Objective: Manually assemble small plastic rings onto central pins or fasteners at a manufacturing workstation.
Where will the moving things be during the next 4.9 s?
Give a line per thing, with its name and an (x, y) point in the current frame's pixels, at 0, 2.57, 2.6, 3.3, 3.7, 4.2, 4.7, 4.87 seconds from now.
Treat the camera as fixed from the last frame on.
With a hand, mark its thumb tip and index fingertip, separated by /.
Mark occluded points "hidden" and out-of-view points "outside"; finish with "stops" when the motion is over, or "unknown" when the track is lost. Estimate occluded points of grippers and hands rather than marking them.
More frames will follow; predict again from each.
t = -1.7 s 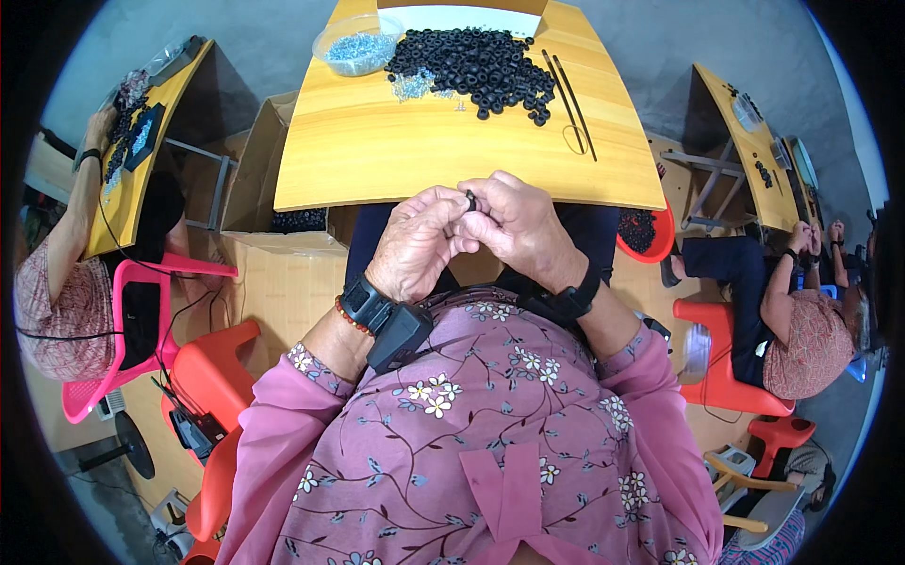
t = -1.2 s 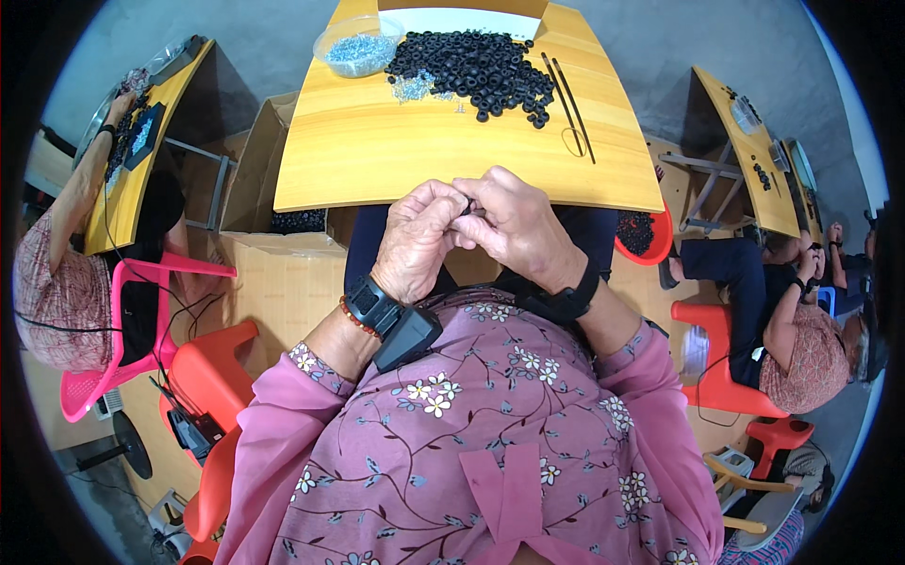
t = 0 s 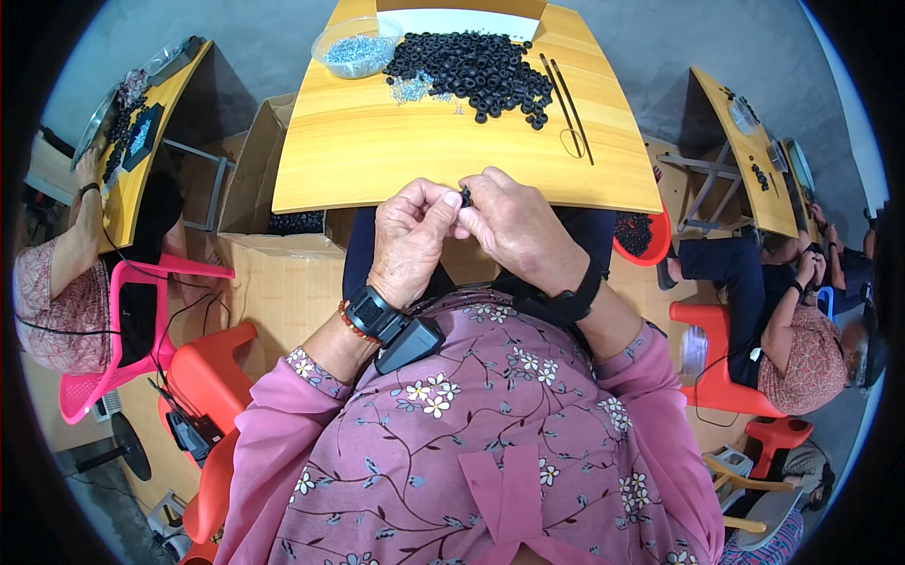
left hand: (454, 197)/(457, 205) (440, 189)/(445, 198) (437, 189)/(444, 197) (443, 191)/(452, 194) (447, 196)/(468, 199) (451, 197)/(474, 203) stops
right hand: (465, 217)/(475, 199) (462, 200)/(457, 200) (462, 201)/(456, 199) (453, 222)/(470, 196) (454, 221)/(479, 201) (459, 224)/(483, 206) (459, 229)/(481, 215) (458, 233)/(477, 220)

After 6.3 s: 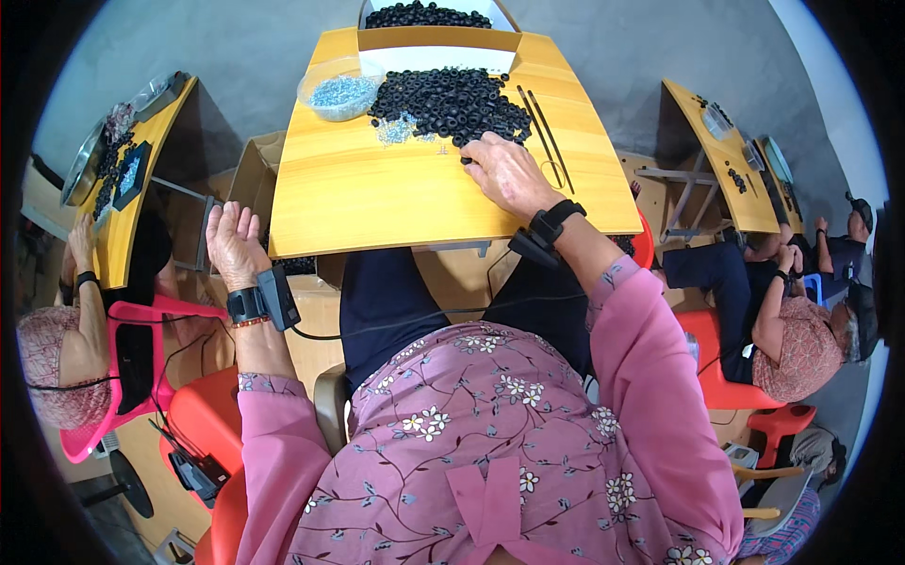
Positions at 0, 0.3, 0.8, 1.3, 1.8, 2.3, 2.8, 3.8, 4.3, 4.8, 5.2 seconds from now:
black plastic ring: (467, 160) (462, 191) hidden hidden hidden hidden hidden (439, 234) (452, 239) stops
small silver metal pin: (443, 150) (443, 150) (443, 150) (443, 150) (443, 150) hidden hidden (457, 218) (456, 237) (446, 236) hidden
left hand: (227, 204)/(217, 205) (313, 195)/(314, 180) (440, 231)/(440, 229) (416, 221)/(428, 223) (415, 221)/(426, 224) (414, 221)/(425, 224) (414, 217)/(425, 221) (428, 228)/(447, 217) (439, 235)/(444, 230) (429, 229)/(442, 232) (436, 233)/(446, 233)
right hand: (473, 166)/(471, 154) (466, 199)/(472, 190) (455, 248)/(448, 236) (497, 169)/(491, 160) (464, 166)/(456, 159) (443, 164)/(448, 155) (474, 144)/(469, 134) (471, 214)/(460, 213) (466, 234)/(460, 229) (470, 241)/(459, 227) (469, 243)/(457, 231)

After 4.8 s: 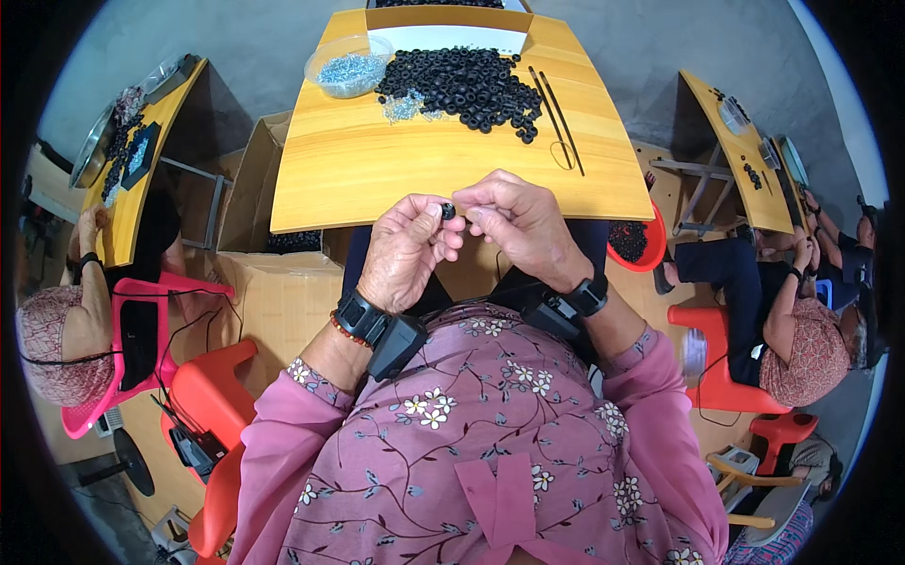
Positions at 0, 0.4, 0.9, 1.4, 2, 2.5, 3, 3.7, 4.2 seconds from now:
black plastic ring: (520, 133) (520, 133) (520, 133) (516, 134) (510, 135) (463, 190) (458, 206) stops
right hand: (474, 218)/(462, 203) (472, 219)/(461, 207) (525, 133)/(526, 125) (521, 134)/(519, 131) (519, 138)/(513, 131) (478, 197)/(465, 189) (468, 209)/(455, 205) (477, 196)/(468, 191) (473, 200)/(464, 194)

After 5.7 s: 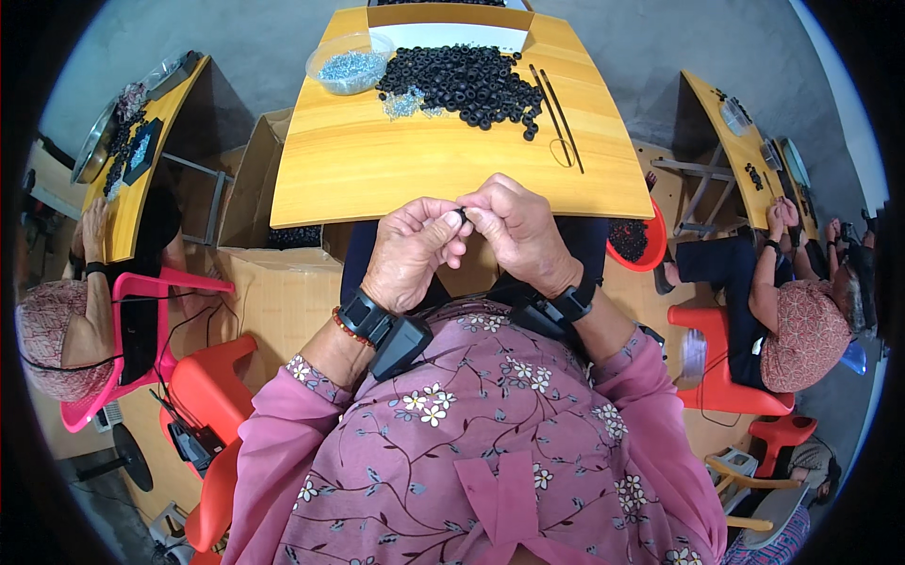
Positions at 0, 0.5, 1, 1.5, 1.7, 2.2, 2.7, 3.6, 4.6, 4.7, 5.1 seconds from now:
left hand: (450, 214)/(459, 213) (449, 217)/(455, 209) (446, 217)/(452, 209) (444, 213)/(450, 212) (446, 218)/(450, 215) (444, 216)/(451, 214) (446, 219)/(450, 217) (444, 212)/(447, 211) (431, 209)/(441, 210) (430, 207)/(442, 208) (436, 212)/(448, 213)
right hand: (475, 212)/(467, 204) (473, 212)/(464, 203) (475, 210)/(464, 204) (469, 209)/(462, 203) (467, 216)/(463, 209) (471, 225)/(469, 218) (476, 228)/(476, 225) (467, 230)/(460, 206) (451, 235)/(454, 208) (452, 232)/(457, 206) (455, 229)/(462, 201)

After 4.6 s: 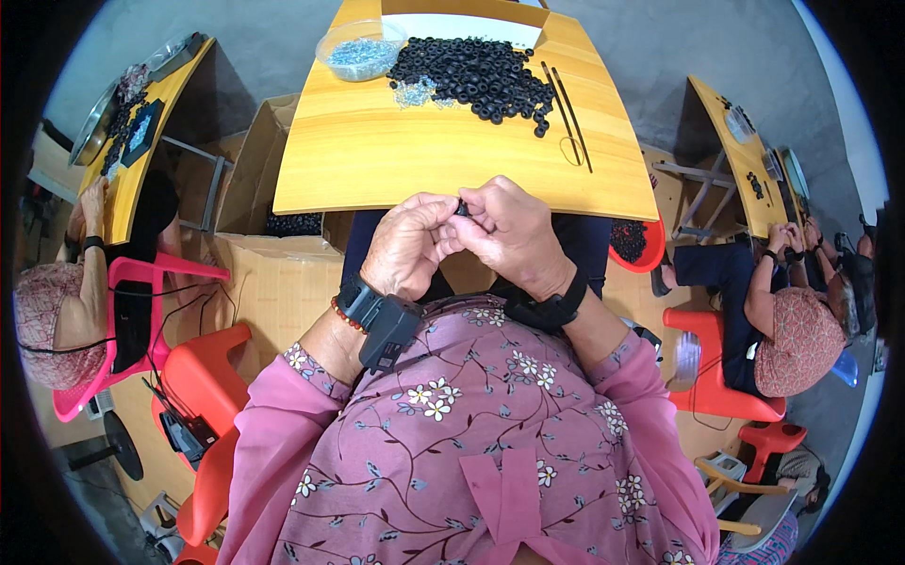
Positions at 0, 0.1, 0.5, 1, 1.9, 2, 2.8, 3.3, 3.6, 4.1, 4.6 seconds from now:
black plastic ring: (461, 209) (462, 207) (466, 204) (464, 203) (459, 206) (458, 206) (460, 202) (462, 203) (461, 202) (451, 200) (442, 198)
right hand: (461, 227)/(466, 201) (462, 225)/(469, 198) (466, 222)/(475, 194) (466, 221)/(475, 194) (462, 220)/(464, 201) (461, 221)/(463, 202) (459, 222)/(475, 207) (458, 223)/(477, 211) (455, 224)/(476, 207) (456, 224)/(479, 213) (453, 242)/(478, 223)

